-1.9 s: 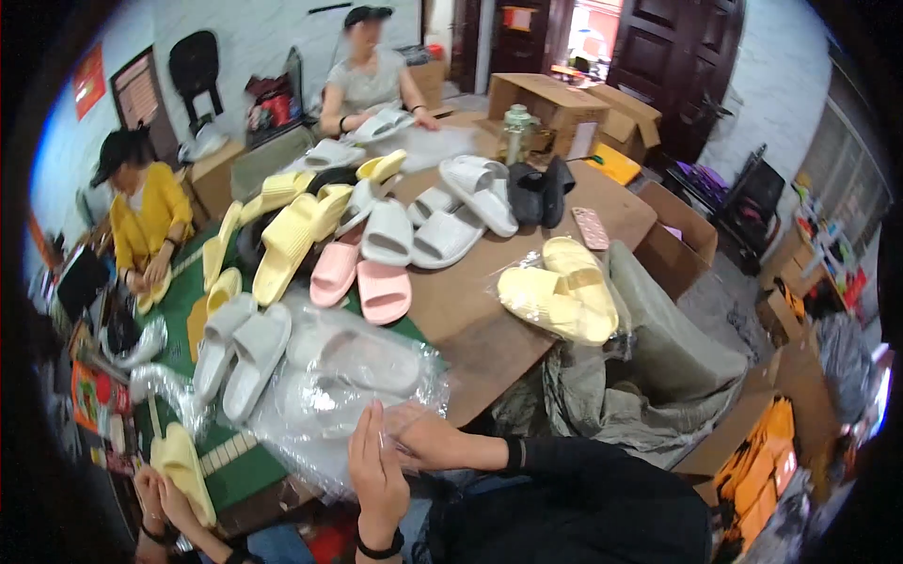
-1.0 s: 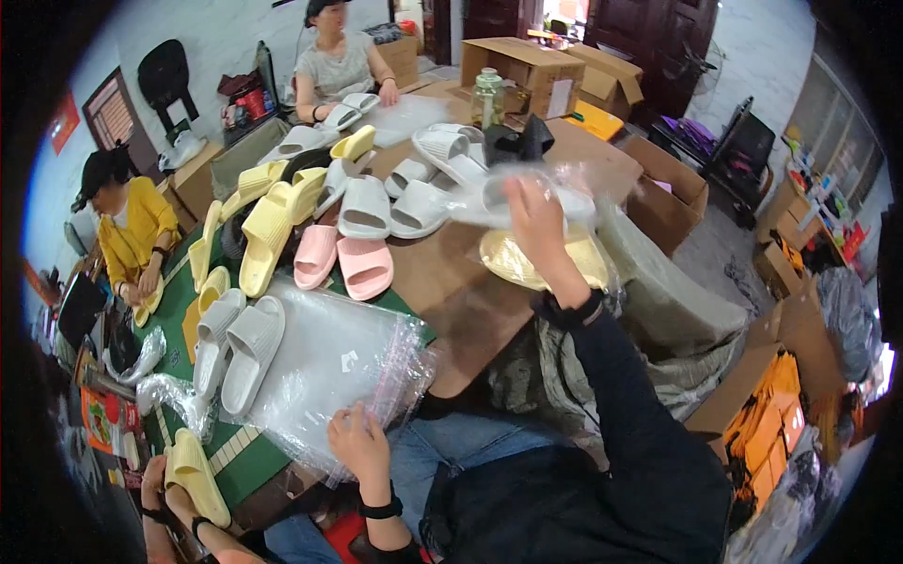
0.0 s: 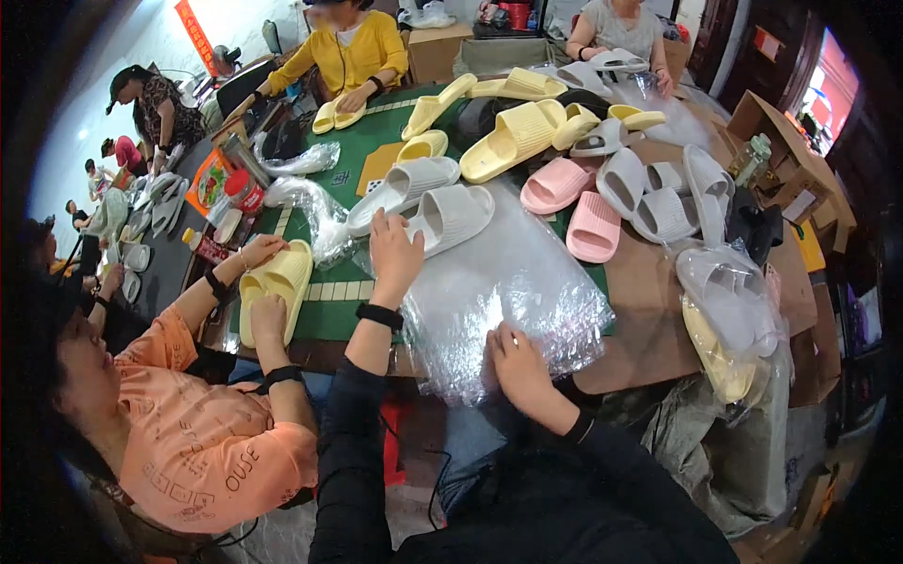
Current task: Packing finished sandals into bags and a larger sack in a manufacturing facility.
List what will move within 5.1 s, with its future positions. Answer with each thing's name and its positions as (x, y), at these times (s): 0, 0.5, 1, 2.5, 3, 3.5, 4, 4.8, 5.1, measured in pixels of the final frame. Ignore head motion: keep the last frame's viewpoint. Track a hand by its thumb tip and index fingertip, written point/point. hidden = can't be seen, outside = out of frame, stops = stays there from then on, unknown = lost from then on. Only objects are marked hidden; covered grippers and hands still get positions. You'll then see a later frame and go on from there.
pair of grey sandals: (426, 207) (431, 216) (497, 267) (485, 275) (510, 390) (546, 444) (549, 387) (515, 295) (495, 300)
left hand: (415, 233)/(401, 209) (423, 203)/(433, 189) (458, 250)/(467, 234) (500, 381)/(496, 356) (477, 387)/(476, 361) (475, 362)/(470, 358) (469, 350)/(466, 348) (543, 400)/(541, 396) (555, 420)/(554, 412)
right hand: (502, 361)/(495, 334) (498, 367)/(494, 338) (500, 365)/(497, 343) (473, 293)/(468, 277) (561, 413)/(530, 389) (588, 468)/(561, 451) (577, 412)/(578, 405) (523, 342)/(529, 330) (485, 303)/(488, 283)

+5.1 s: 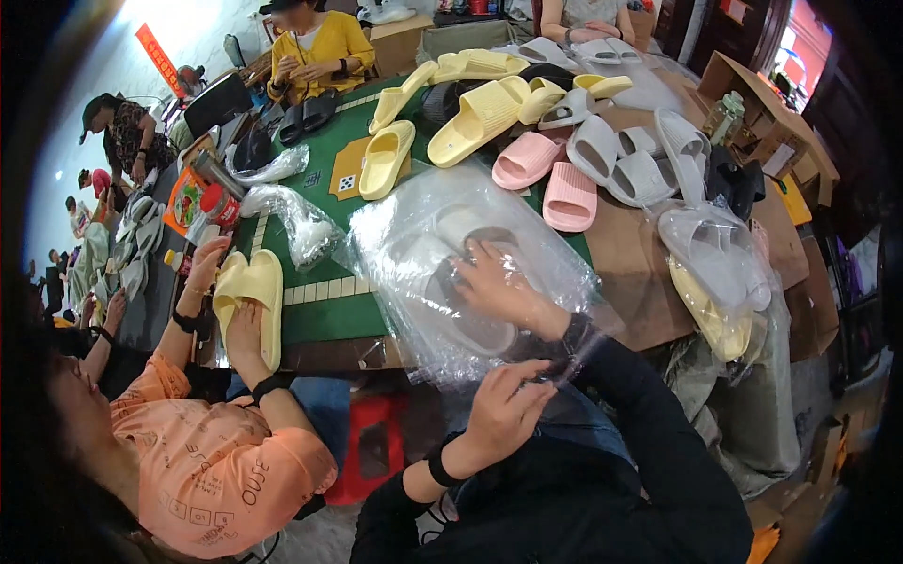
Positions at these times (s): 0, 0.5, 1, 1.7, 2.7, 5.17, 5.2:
pair of grey sandals: (473, 282) (498, 292) (624, 235) (699, 212) stops
clear plastic bag: (473, 282) (497, 289) (601, 247) (706, 223) (718, 219) stops
pair of yellow sandals: (248, 303) (248, 303) (248, 303) (248, 303) (393, 204) (487, 264) (486, 263)
left hand: (547, 395)/(544, 386) (542, 384)/(536, 380) (464, 353)/(438, 322) (497, 342)/(478, 313) (402, 216)/(400, 205) (472, 344)/(447, 318) (474, 348)/(451, 320)
right hand: (463, 286)/(464, 266) (529, 395)/(561, 337) (676, 194)/(677, 171) (731, 239)/(737, 207) (495, 340)/(475, 318) (463, 284)/(469, 258) (461, 280)/(469, 254)

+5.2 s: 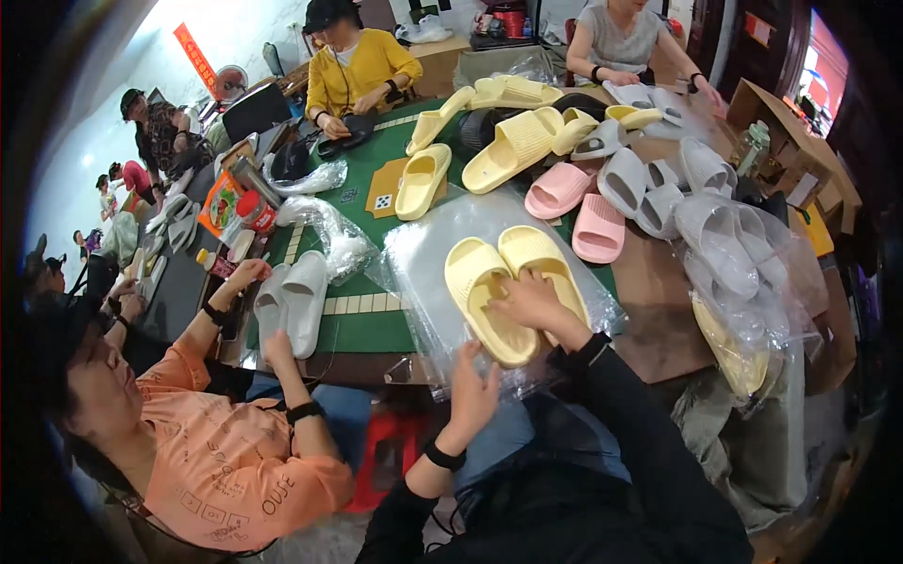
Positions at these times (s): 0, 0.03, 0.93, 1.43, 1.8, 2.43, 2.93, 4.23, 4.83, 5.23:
pair of yellow sandals: (515, 289) (515, 288) (548, 443) (548, 430) (552, 436) (555, 416) (576, 363) (507, 296) (558, 245) (715, 194)
clear plastic bag: (487, 282) (487, 282) (487, 282) (500, 293) (498, 296) (496, 297) (492, 302) (527, 302) (572, 278) (722, 204)
left hand: (495, 366)/(473, 339) (498, 370)/(477, 341) (499, 391)/(504, 371) (475, 362)/(472, 356) (484, 372)/(479, 368) (480, 374)/(485, 343) (504, 394)/(516, 355) (472, 373)/(460, 344) (517, 395)/(504, 343) (523, 385)/(523, 352)
right hand: (491, 307)/(498, 282) (490, 303)/(499, 279) (596, 464)/(563, 445) (576, 461)/(550, 439) (580, 466)/(566, 448) (579, 449)/(577, 436) (570, 392)/(580, 379) (498, 425)/(483, 375) (623, 276)/(609, 247) (745, 231)/(733, 212)

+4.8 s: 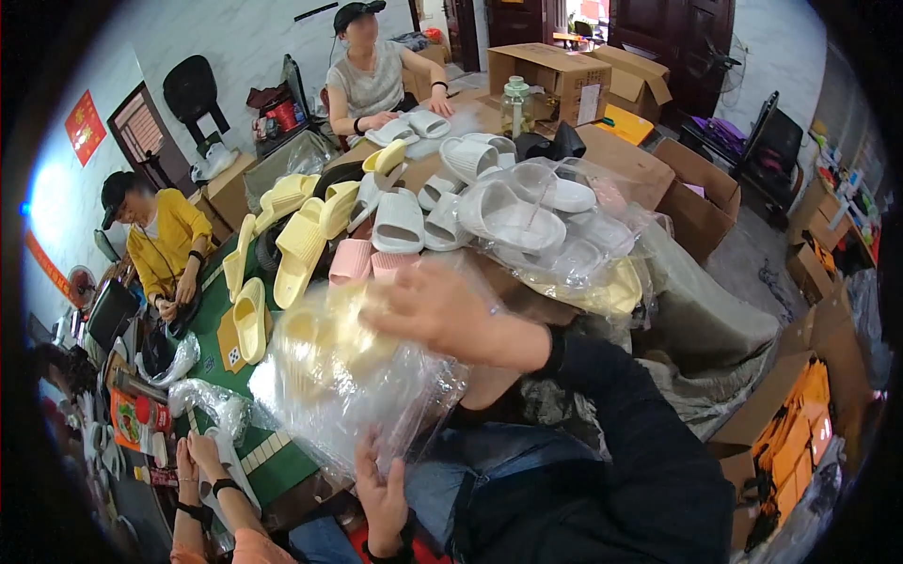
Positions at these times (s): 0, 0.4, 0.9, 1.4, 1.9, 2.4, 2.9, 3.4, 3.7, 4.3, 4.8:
pair of yellow sandals: (339, 331) (485, 175) stops
clear plastic bag: (360, 352) (496, 179) stops
yellow sandal: (250, 319) (250, 319) (250, 319) (250, 319) (250, 322) (232, 289) (233, 254) (284, 367) (279, 395) (323, 410) (355, 409)
yellow sandal: (237, 255) (237, 255) (237, 255) (237, 255) (237, 255) (237, 255) (285, 247) (386, 343) (357, 322) (357, 353) (357, 353)
left hand: (399, 460)/(361, 426) (422, 442)/(402, 416) (427, 442)/(408, 420) (326, 399)/(310, 385) (280, 345)/(257, 344) (252, 307)/(255, 310) (260, 325)/(247, 304) (271, 465)/(308, 421) (262, 477)/(308, 424) (350, 456)/(346, 418) (412, 450)/(431, 436)
right hand: (398, 324)/(364, 313) (528, 187)/(508, 180) (419, 379)/(390, 367) (418, 421)/(393, 409) (423, 424)/(393, 414) (423, 427)/(393, 415) (414, 421)/(388, 409) (410, 425)/(386, 410) (409, 420)/(384, 406) (412, 420)/(388, 406) (416, 417)/(394, 396)

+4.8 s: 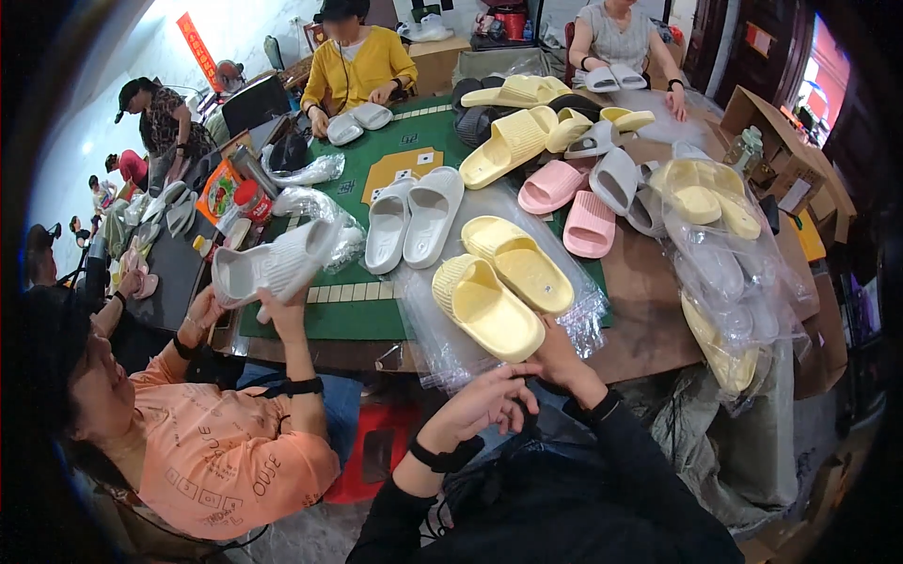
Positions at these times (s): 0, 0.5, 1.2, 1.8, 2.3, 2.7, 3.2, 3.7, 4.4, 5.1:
yellow sandal: (487, 306) (487, 306) (487, 306) (487, 309) (490, 309) (483, 316) (550, 421) (548, 434) (546, 445) (538, 431)
yellow sandal: (518, 262) (518, 262) (518, 262) (518, 262) (523, 256) (512, 253) (552, 341) (545, 356) (533, 371) (545, 358)
clear plastic bag: (494, 296) (494, 296) (494, 296) (494, 296) (494, 296) (494, 296) (474, 278) (481, 275) (484, 280) (509, 274)
left hand: (520, 379)/(541, 377) (409, 267)/(406, 264) (399, 229)/(412, 235) (473, 301)/(447, 272) (481, 352)/(473, 332) (489, 374)/(486, 353) (502, 357)/(504, 331) (494, 359)/(496, 335) (487, 325)/(471, 323) (467, 329)/(469, 317)
right hand: (523, 351)/(519, 320) (531, 353)/(528, 318) (529, 367)/(526, 328) (522, 350)/(522, 314) (498, 308)/(495, 286) (510, 316)/(500, 291) (575, 427)/(556, 391) (573, 444)/(552, 406) (568, 452)/(545, 422) (560, 435)/(553, 417)

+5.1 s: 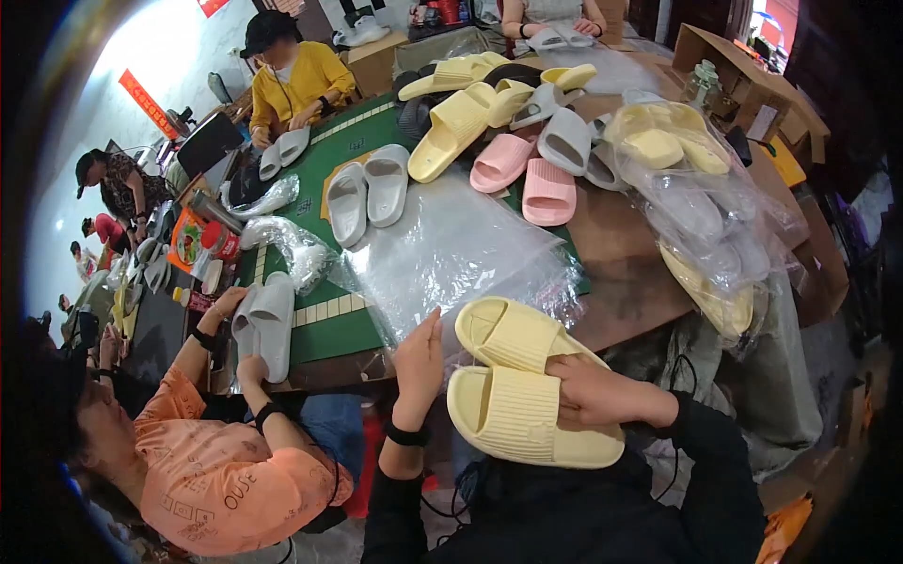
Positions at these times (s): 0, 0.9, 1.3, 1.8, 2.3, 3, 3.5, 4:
yellow sandal: (529, 417) (544, 451) (542, 444) (571, 426) (560, 377) (548, 404) (559, 450) (560, 424)
yellow sandal: (522, 341) (512, 380) (514, 370) (518, 369) (559, 304) (539, 324) (508, 379) (517, 359)
clear plastic bag: (454, 265) (456, 270) (455, 272) (414, 289) (353, 313) (411, 281) (441, 280) (440, 281)
left hand: (438, 326)/(440, 313) (468, 360)/(458, 326) (441, 330)/(442, 319) (457, 338)/(456, 322) (478, 352)/(471, 331) (463, 356)/(463, 333) (471, 356)/(468, 324) (442, 342)/(431, 322)
right hand: (555, 417)/(544, 400) (564, 447)/(542, 425) (564, 437)/(545, 420) (583, 415)/(554, 401) (577, 373)/(554, 352) (563, 394)/(551, 380) (572, 432)/(545, 418) (570, 418)/(561, 409)

